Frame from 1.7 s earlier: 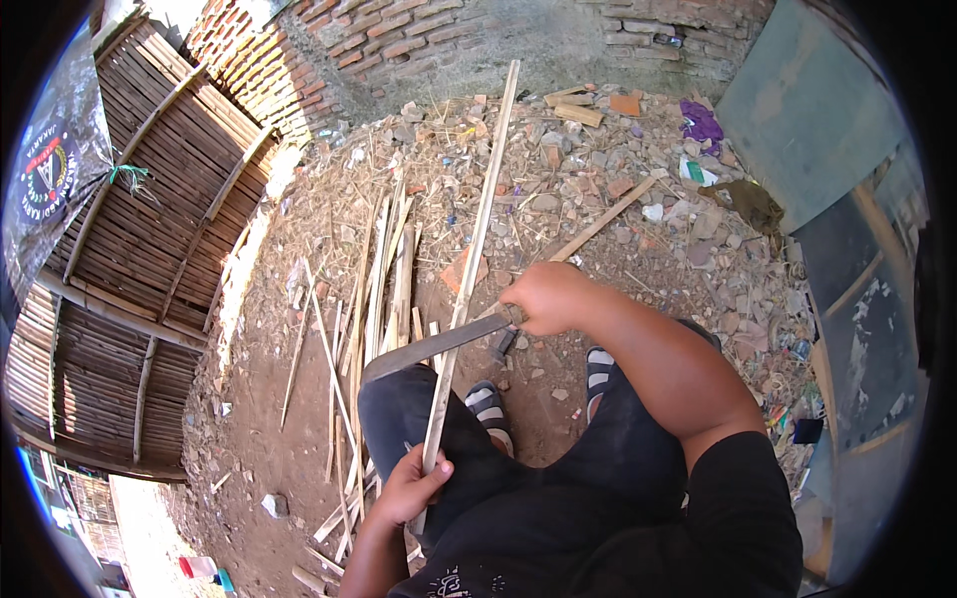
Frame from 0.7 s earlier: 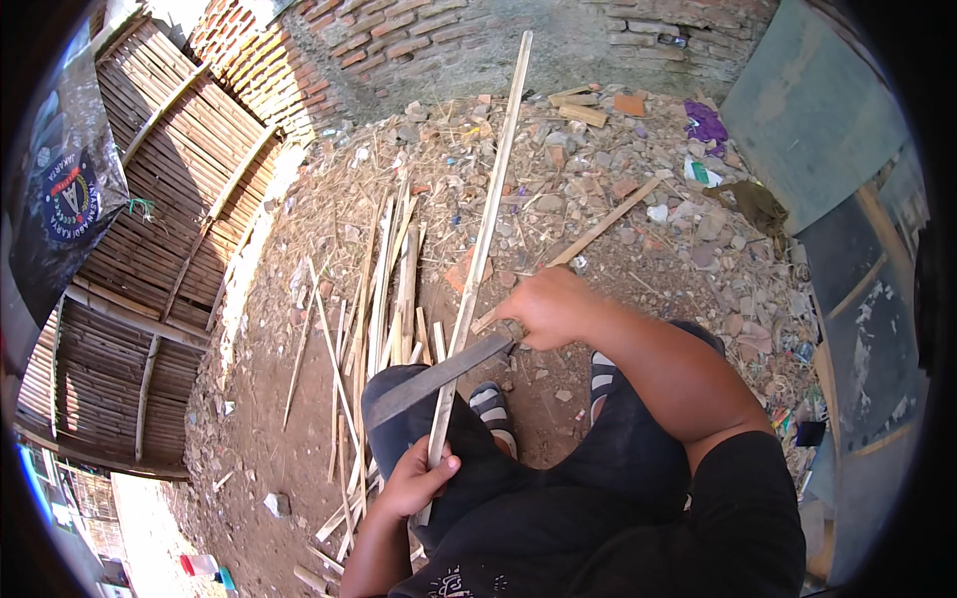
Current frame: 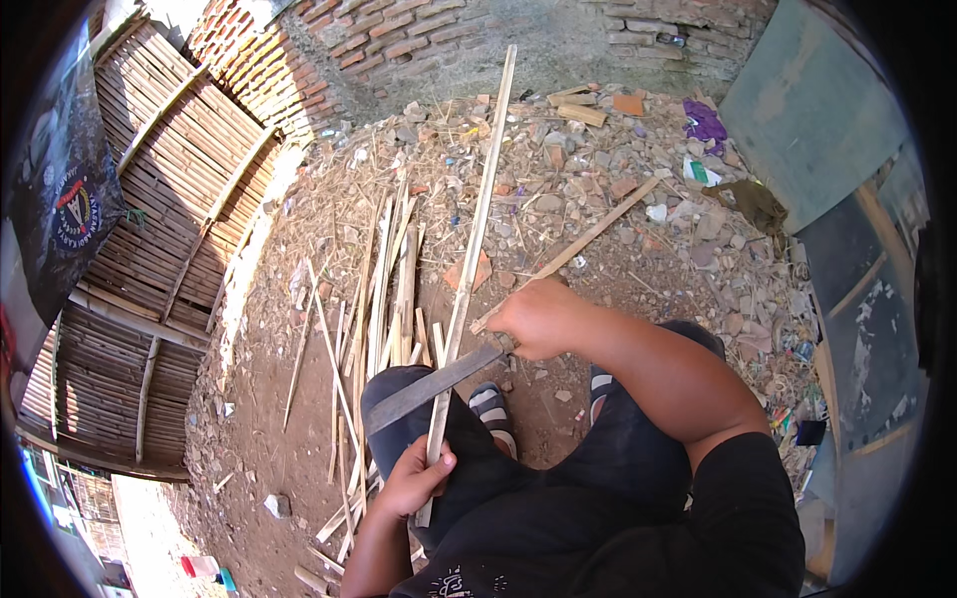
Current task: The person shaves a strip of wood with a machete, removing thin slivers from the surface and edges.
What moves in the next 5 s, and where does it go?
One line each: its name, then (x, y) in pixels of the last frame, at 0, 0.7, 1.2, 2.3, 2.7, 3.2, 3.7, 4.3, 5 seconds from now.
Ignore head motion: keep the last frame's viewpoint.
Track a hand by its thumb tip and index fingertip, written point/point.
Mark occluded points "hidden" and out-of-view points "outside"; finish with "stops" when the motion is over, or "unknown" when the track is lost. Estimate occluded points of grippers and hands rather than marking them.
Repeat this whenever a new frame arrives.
machete with dark blade: (441, 380) (439, 362) (463, 268) (447, 325) (449, 312) (441, 347) (477, 245) (448, 309) (444, 369)
right hand: (524, 344)/(514, 330) (527, 335)/(513, 320) (538, 287)/(537, 266) (528, 324)/(522, 302) (531, 312)/(527, 293) (524, 338)/(518, 317) (545, 279)/(549, 257) (528, 314)/(526, 293) (528, 338)/(516, 321)

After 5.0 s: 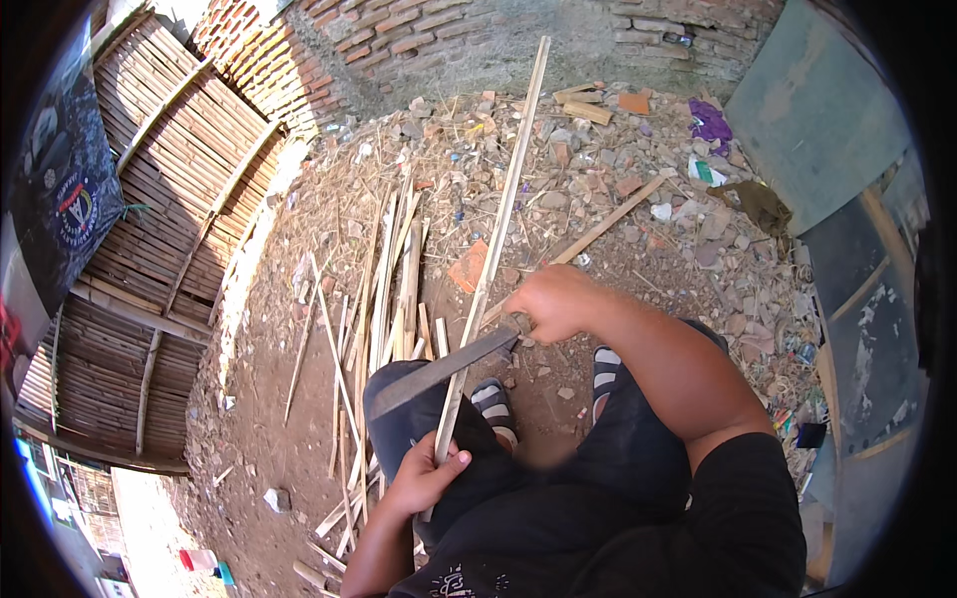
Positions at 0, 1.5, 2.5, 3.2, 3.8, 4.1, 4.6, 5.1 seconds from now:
long thin bamboo strip: (486, 277) (479, 286) (488, 277) (488, 282) (490, 286) (479, 270) (474, 247) (480, 247)
machete with dark blade: (449, 363) (450, 388) (454, 334) (451, 390) (453, 339) (450, 292) (444, 339) (458, 244)
left hand: (467, 454)/(453, 453) (468, 453)/(455, 449) (470, 456)/(455, 451) (471, 456)/(458, 451) (473, 456)/(458, 452) (457, 469)/(442, 463) (457, 444)/(440, 438) (462, 443)/(443, 437)
right hand: (533, 333)/(521, 317) (524, 354)/(518, 333) (535, 322)/(532, 302) (526, 352)/(517, 333) (534, 330)/(523, 305) (531, 304)/(524, 276) (529, 323)/(522, 296) (533, 279)/(535, 254)

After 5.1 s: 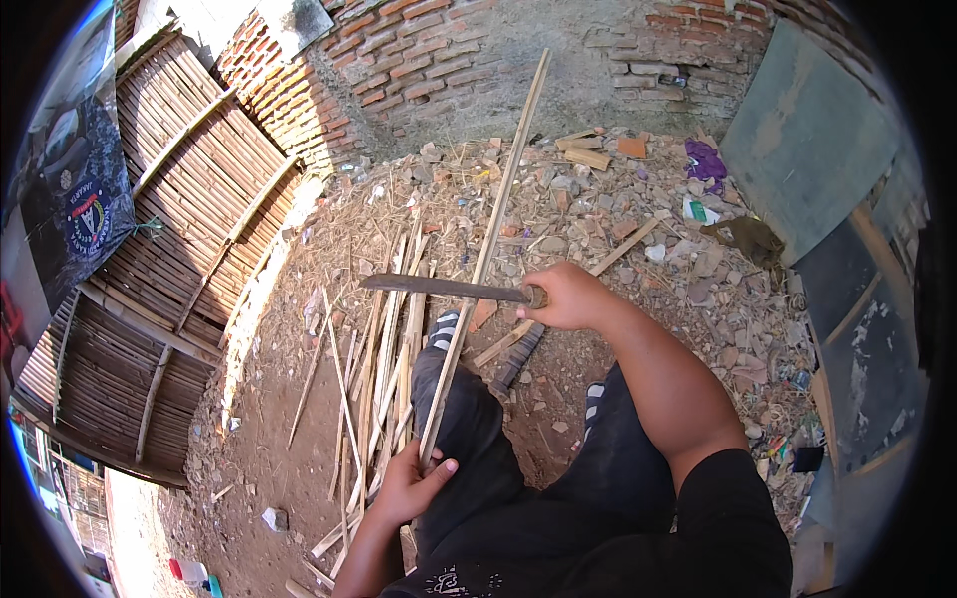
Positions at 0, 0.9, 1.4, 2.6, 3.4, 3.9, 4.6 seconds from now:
machete with dark blade: (453, 287) (434, 385) (461, 267) (437, 351) (445, 308) (428, 384) (429, 371)
left hand: (452, 464)/(436, 459) (463, 447)/(448, 443) (464, 457)/(450, 451) (449, 465)/(440, 463) (445, 469)/(438, 469) (446, 464)/(438, 464) (455, 464)/(441, 467)
right hand: (519, 319)/(522, 297) (514, 363)/(505, 344) (526, 306)/(533, 287) (517, 334)/(510, 318) (521, 318)/(517, 298) (502, 366)/(501, 346) (504, 367)/(500, 342)

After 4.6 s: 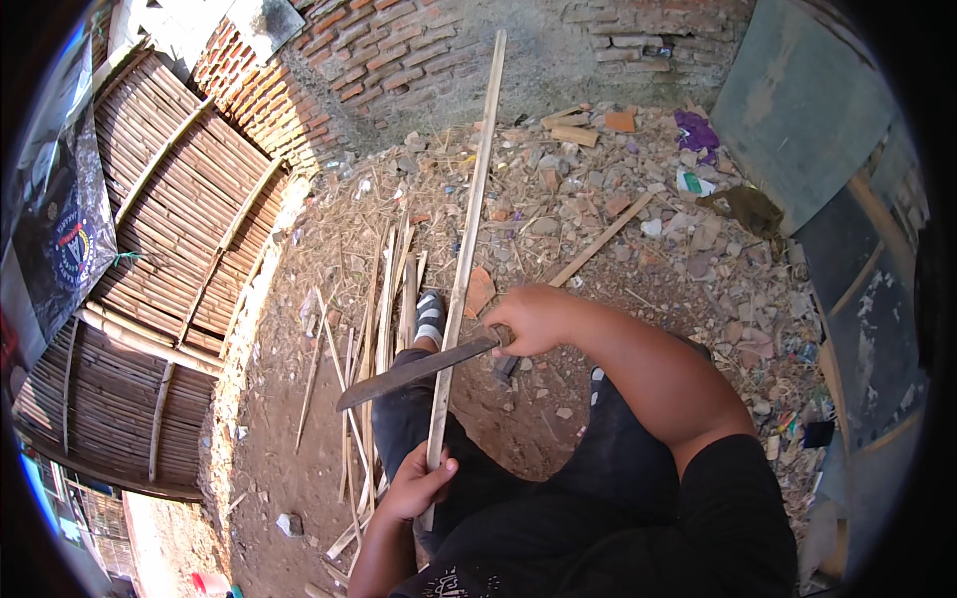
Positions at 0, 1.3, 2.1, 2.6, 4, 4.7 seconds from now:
long thin bamboo strip: (461, 281) (451, 278) (455, 265) (473, 260) (469, 250) (465, 267)
machete with dark blade: (423, 366) (424, 355) (426, 351) (443, 281) (457, 219) (464, 224)
left hand: (456, 461)/(443, 465) (454, 454)/(441, 458) (455, 442)/(440, 444) (451, 441)/(433, 438) (423, 439)/(403, 432) (410, 458)/(392, 453)
right hand: (501, 358)/(495, 331) (498, 351)/(495, 325) (509, 341)/(495, 316) (520, 308)/(520, 277) (524, 267)/(537, 244) (532, 271)/(542, 245)

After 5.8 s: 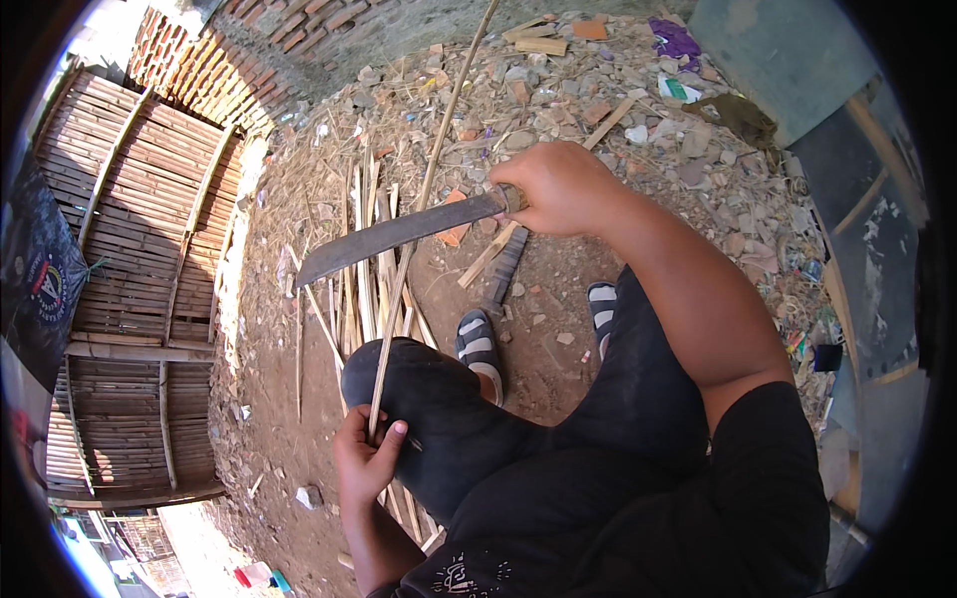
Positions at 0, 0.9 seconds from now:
machete with dark blade: (408, 227) (416, 173)
right hand: (506, 219)/(505, 187) (510, 201)/(513, 165)

